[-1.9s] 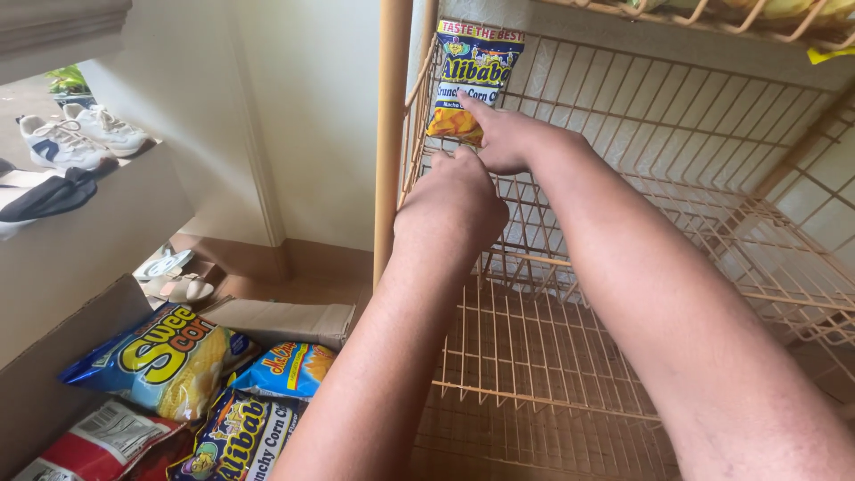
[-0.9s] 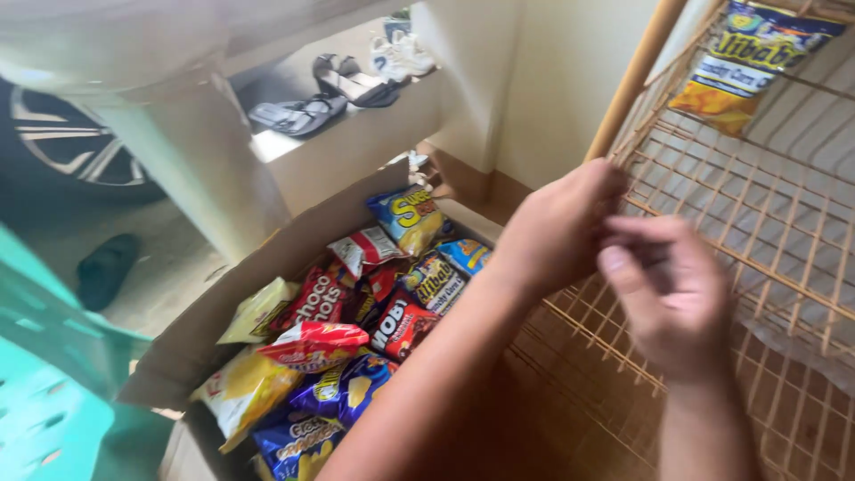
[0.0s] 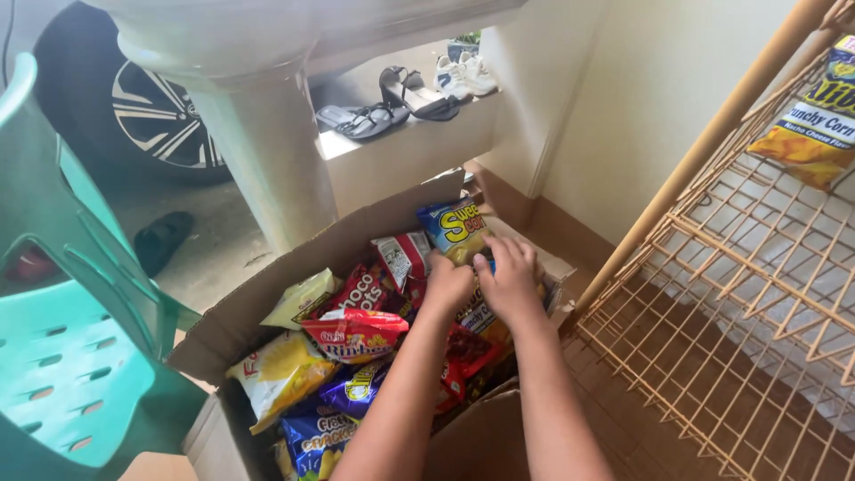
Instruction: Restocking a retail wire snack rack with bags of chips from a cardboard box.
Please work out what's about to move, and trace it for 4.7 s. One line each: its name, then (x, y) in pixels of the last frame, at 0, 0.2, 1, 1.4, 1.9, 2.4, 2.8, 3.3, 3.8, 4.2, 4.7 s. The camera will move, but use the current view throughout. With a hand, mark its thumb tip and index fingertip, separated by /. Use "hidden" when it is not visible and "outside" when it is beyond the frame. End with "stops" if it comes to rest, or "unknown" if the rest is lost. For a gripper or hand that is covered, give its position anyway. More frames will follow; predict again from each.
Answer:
Alibaba corn chips bag: (822, 118) (822, 118) (822, 118) (822, 118) (822, 118) (822, 118) (822, 118) (822, 118) (822, 118) (822, 118) outside
blue and yellow Sweet Corn bag: (457, 230) (464, 227) (472, 196) (491, 220) (490, 212) outside outside outside outside outside outside
left hand: (466, 266)/(436, 252) (472, 260)/(439, 254) (468, 194)/(431, 196) (457, 212)/(448, 202) (458, 187)/(455, 199) (854, 227)/(843, 137) outside outside outside outside outside
right hand: (478, 260)/(485, 237) (473, 269)/(478, 241) (497, 262)/(502, 217) (527, 223)/(520, 204) (527, 230)/(528, 201) outside outside outside outside outside outside

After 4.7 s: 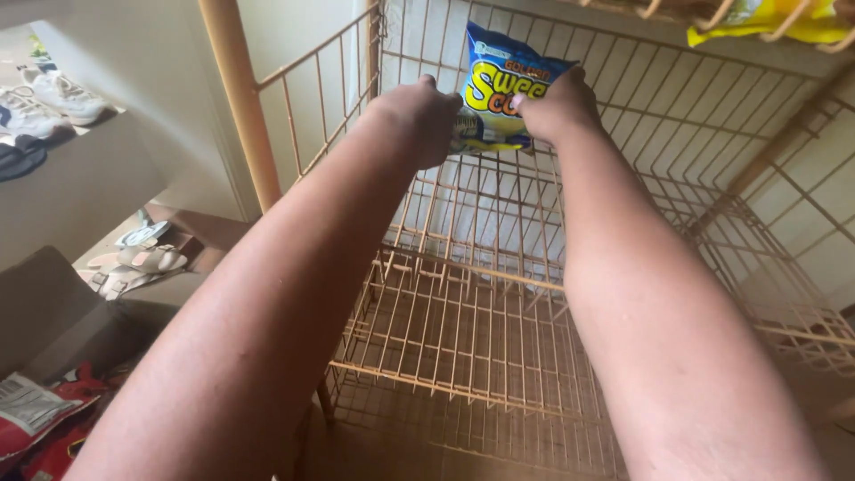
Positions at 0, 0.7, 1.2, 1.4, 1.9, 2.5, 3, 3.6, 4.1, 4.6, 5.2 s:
Alibaba corn chips bag: (465, 130) (441, 84) (426, 54) (426, 61) (424, 64) (420, 65) (417, 62) (415, 75) stops
blue and yellow Sweet Corn bag: (510, 91) (496, 87) (495, 85) (495, 89) (487, 97) (483, 96) (488, 101) (481, 102) (484, 97) (474, 105) (496, 98)
left hand: (433, 147)/(450, 102) (403, 66)/(401, 51) (384, 124)/(433, 56) (391, 129)/(409, 38) (387, 130)/(427, 95) (419, 144)/(411, 50) (403, 112)/(400, 54) (389, 115)/(394, 54) (394, 128)/(417, 73) (390, 129)/(404, 69) (381, 137)/(418, 72)
right hand: (518, 100)/(578, 71) (501, 117)/(516, 102) (496, 126)/(516, 99) (499, 130)/(517, 101) (488, 146)/(510, 106) (491, 136)/(516, 93) (500, 129)/(525, 91) (489, 127)/(498, 118) (488, 138)/(511, 106) (497, 124)/(514, 84) (507, 120)/(513, 111)

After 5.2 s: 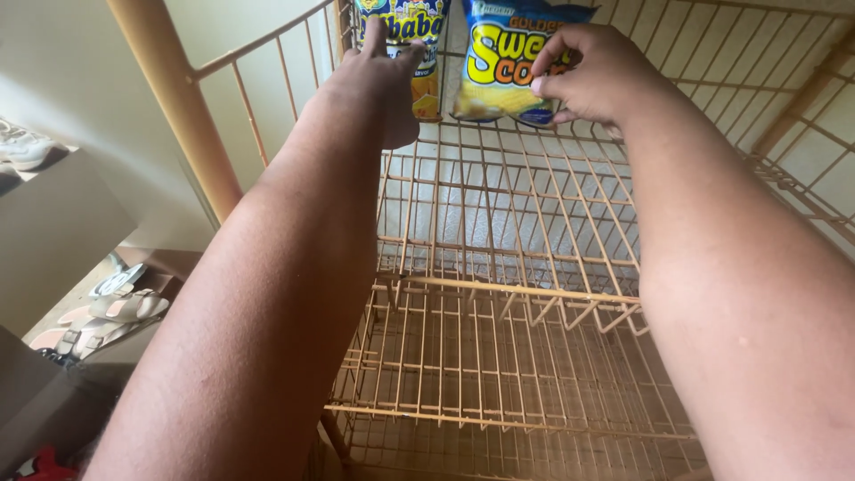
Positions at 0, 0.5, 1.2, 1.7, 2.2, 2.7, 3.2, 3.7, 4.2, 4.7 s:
Alibaba corn chips bag: (405, 47) (401, 32) (398, 34) (402, 39) (329, 93) stops
blue and yellow Sweet Corn bag: (516, 63) (491, 61) (492, 64) (486, 72) (467, 97) (410, 124) stops
left hand: (381, 126)/(418, 40) (390, 108)/(407, 19) (376, 114)/(413, 40) (387, 121)/(410, 26) (414, 152)/(407, 108) outside outside outside outside outside
right hand: (533, 88)/(540, 76) (517, 81)/(536, 60) (504, 102)/(508, 61) (498, 87)/(505, 55) (483, 76)/(506, 57) (371, 307)/(370, 225) outside outside outside outside

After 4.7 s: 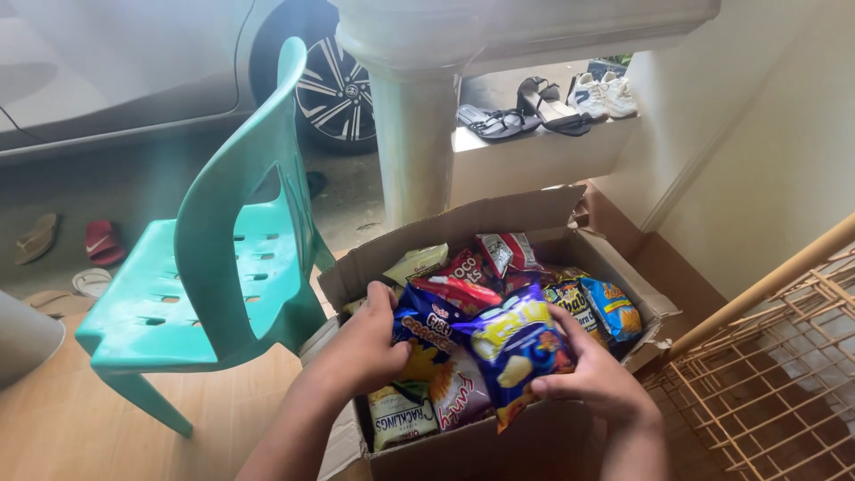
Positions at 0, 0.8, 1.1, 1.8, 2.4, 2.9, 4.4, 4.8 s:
blue Oishi Fish Crackers bag: (421, 334) (457, 294) (469, 280) (497, 294) outside outside outside outside
purple Cheese Ring bag: (517, 350) (539, 311) (548, 309) (575, 308) outside outside outside outside
left hand: (407, 348)/(389, 310) (458, 284)/(433, 276) (467, 262)/(442, 255) (481, 268)/(451, 254) outside outside outside outside
right hand: (537, 385)/(536, 306) (565, 325)/(557, 296) (575, 318)/(571, 288) (629, 318)/(614, 285) outside unknown

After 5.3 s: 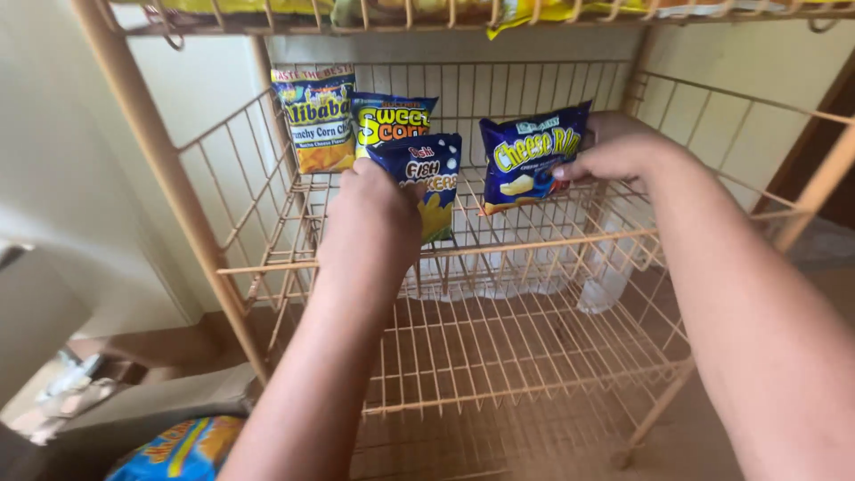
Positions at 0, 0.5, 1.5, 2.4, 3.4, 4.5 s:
blue Oishi Fish Crackers bag: (421, 184) (430, 193) (439, 181) (575, 159) (545, 151) (554, 163)
purple Cheese Ring bag: (532, 158) (518, 154) (506, 153) (492, 181) (489, 150) (486, 154)
left hand: (421, 189)/(374, 183) (420, 199)/(379, 198) (435, 185)/(399, 178) (485, 215)/(477, 183) (470, 185)/(479, 119) (464, 191)/(482, 126)
right hand: (559, 175)/(561, 143) (549, 154)/(541, 138) (537, 163)/(547, 146) (602, 148)/(593, 131) (562, 149)/(570, 141) (581, 157)/(582, 129)

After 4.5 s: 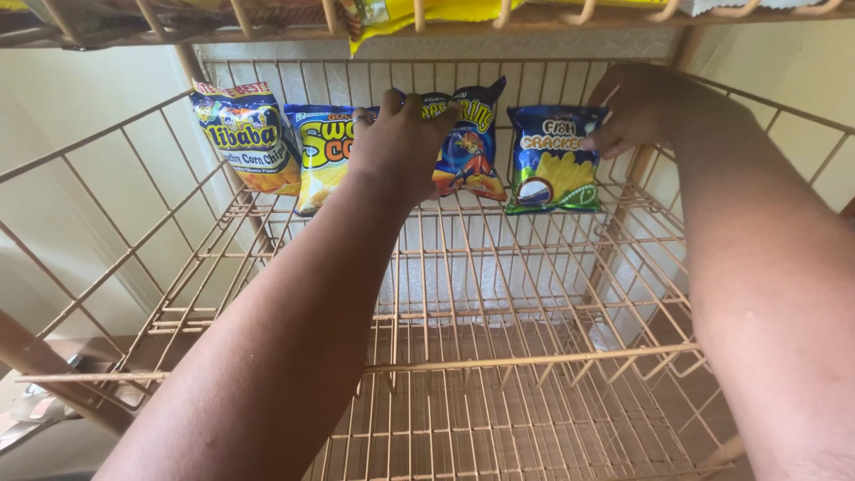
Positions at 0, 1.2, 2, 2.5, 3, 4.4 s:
blue Oishi Fish Crackers bag: (556, 158) (548, 137) (530, 153) stops
left hand: (430, 190)/(456, 104) (430, 185)/(464, 84) (446, 221)/(458, 213) outside outside outside
right hand: (591, 150)/(596, 113) (572, 134)/(589, 77) (508, 180)/(528, 176) outside outside outside

